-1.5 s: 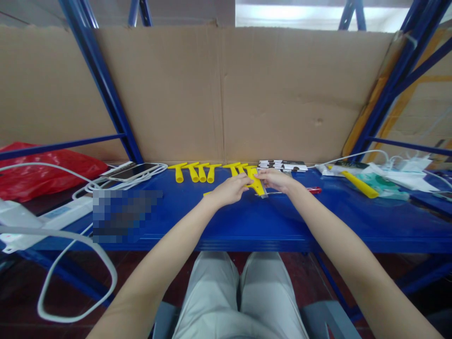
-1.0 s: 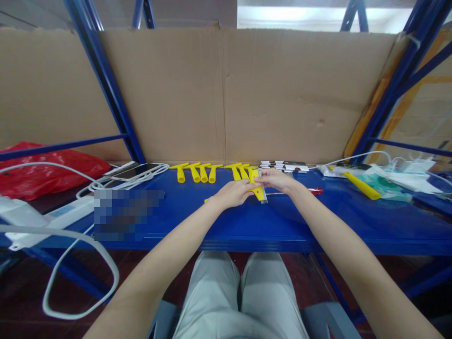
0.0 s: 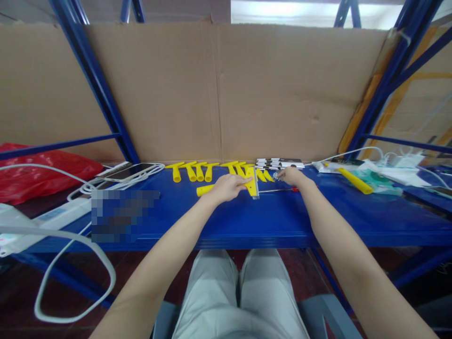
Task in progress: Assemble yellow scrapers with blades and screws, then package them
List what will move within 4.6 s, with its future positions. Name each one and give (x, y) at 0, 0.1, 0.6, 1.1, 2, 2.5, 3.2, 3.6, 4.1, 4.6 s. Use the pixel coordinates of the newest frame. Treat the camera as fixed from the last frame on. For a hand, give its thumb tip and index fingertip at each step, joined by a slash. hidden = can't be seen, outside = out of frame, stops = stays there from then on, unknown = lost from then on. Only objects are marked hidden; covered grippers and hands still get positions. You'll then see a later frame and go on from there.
yellow scraper: (239, 186) (239, 185) (239, 187) (241, 189) (227, 186) (233, 186) (240, 189) (239, 189) (239, 189) hidden
left hand: (245, 188)/(253, 179) (245, 187)/(252, 178) (246, 190)/(254, 182) (247, 192)/(255, 186) (239, 171)/(244, 168) (242, 185)/(245, 178) (248, 192)/(254, 186) stops
right hand: (283, 178)/(276, 177) (283, 179)/(275, 177) (282, 180)/(273, 180) (276, 179)/(273, 181) (279, 180)/(276, 182) (269, 172)/(266, 174) (252, 177)/(254, 180) (252, 177)/(253, 180) (251, 176)/(250, 178) (249, 174)/(250, 171)

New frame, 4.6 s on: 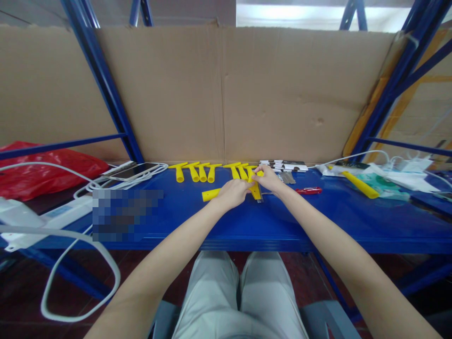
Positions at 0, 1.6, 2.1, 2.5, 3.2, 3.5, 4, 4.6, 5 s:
yellow scraper: hidden (221, 174) (229, 190) (230, 192) stops
right hand: (252, 175)/(253, 173) (287, 179)/(284, 180) (284, 182)/(281, 182) (283, 180)/(281, 182) (266, 170)/(264, 173) (250, 171)/(253, 174) (250, 173)/(253, 175) (249, 174)/(252, 175) (248, 174)/(254, 171)

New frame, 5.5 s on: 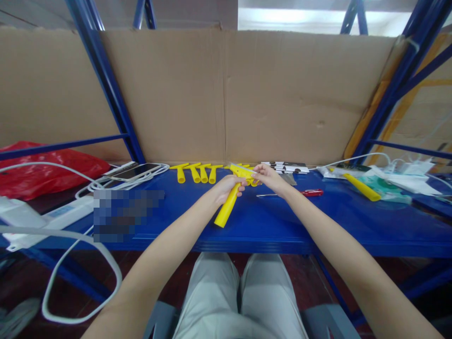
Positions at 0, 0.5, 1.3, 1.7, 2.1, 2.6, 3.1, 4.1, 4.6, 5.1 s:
yellow scraper: (232, 195) (223, 188) (222, 190) (223, 191) (224, 192) (224, 192) (221, 192) (217, 192) stops
red-handled screwdriver: (294, 194) (292, 195) (282, 191) (274, 178) (271, 179) (271, 180) (267, 179) (262, 186) (259, 179) (259, 187)
left hand: (246, 181)/(248, 177) (233, 174)/(231, 171) (231, 175)/(230, 172) (233, 179)/(232, 175) (235, 182)/(234, 177) (235, 182)/(234, 178) (233, 183)/(233, 180) (226, 185)/(229, 185) (222, 183)/(224, 183) (223, 184)/(226, 184)
right hand: (249, 175)/(253, 171) (298, 190)/(295, 188) (294, 194)/(293, 192) (291, 182)/(290, 181) (288, 182)/(286, 181) (289, 182)/(286, 181) (286, 182)/(282, 181) (275, 189)/(277, 186) (270, 180)/(272, 179) (270, 188)/(271, 187)

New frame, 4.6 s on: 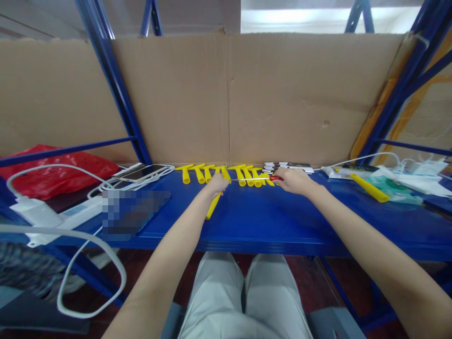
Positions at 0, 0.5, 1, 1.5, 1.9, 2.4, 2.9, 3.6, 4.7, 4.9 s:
right hand: (274, 180)/(276, 179) (274, 189)/(275, 187) (275, 188)/(276, 186) (275, 188)/(276, 184) (273, 188)/(275, 187) (274, 188)/(275, 187) (275, 188)/(276, 187) (274, 188)/(276, 187) stops

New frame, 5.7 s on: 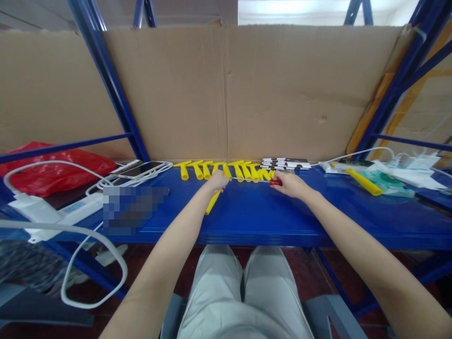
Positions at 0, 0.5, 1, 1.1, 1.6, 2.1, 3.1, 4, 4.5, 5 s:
red-handled screwdriver: (263, 182) (263, 182) (262, 181) (262, 181) (262, 182) (262, 182) (262, 182) (266, 186) (267, 185) (276, 185)
left hand: (226, 181)/(230, 182) (227, 181)/(230, 181) (225, 181)/(230, 181) (226, 181)/(230, 181) (226, 180)/(229, 181) (226, 181)/(230, 181) (227, 181)/(231, 181) (226, 181)/(229, 181) (230, 180)/(232, 181) (236, 178)/(239, 171)
right hand: (273, 184)/(274, 182) (273, 185)/(273, 181) (272, 184)/(273, 181) (271, 184)/(273, 180) (271, 185)/(273, 183) (272, 185)/(273, 183) (271, 185)/(273, 185) (275, 188)/(277, 189) (276, 188)/(277, 189) (286, 189)/(288, 189)

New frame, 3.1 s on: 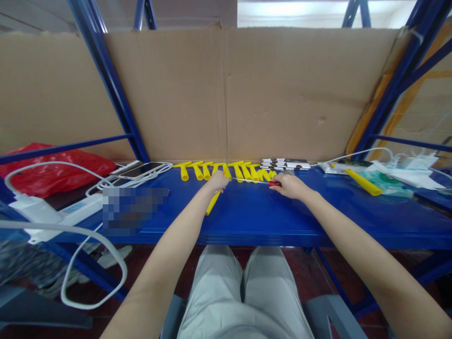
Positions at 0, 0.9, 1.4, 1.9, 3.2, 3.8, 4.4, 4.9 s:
yellow scraper: (218, 189) (217, 189) (218, 189) (224, 183) (233, 187) (234, 188) (226, 186) (229, 187)
red-handled screwdriver: (262, 183) (265, 186) (266, 186) (275, 186) (280, 185) stops
left hand: (227, 181)/(231, 182) (226, 182)/(229, 182) (229, 180)/(232, 181) (235, 179)/(239, 172) (241, 187)/(247, 177) (242, 187)/(249, 179) (239, 183)/(242, 174) (240, 185)/(245, 174)
right hand: (271, 185)/(272, 186) (275, 189)/(276, 190) (276, 188)/(277, 190) (286, 189)/(287, 189) (283, 179)/(280, 181) (283, 177)/(280, 178) (251, 179)/(252, 180) (252, 182)/(252, 183)

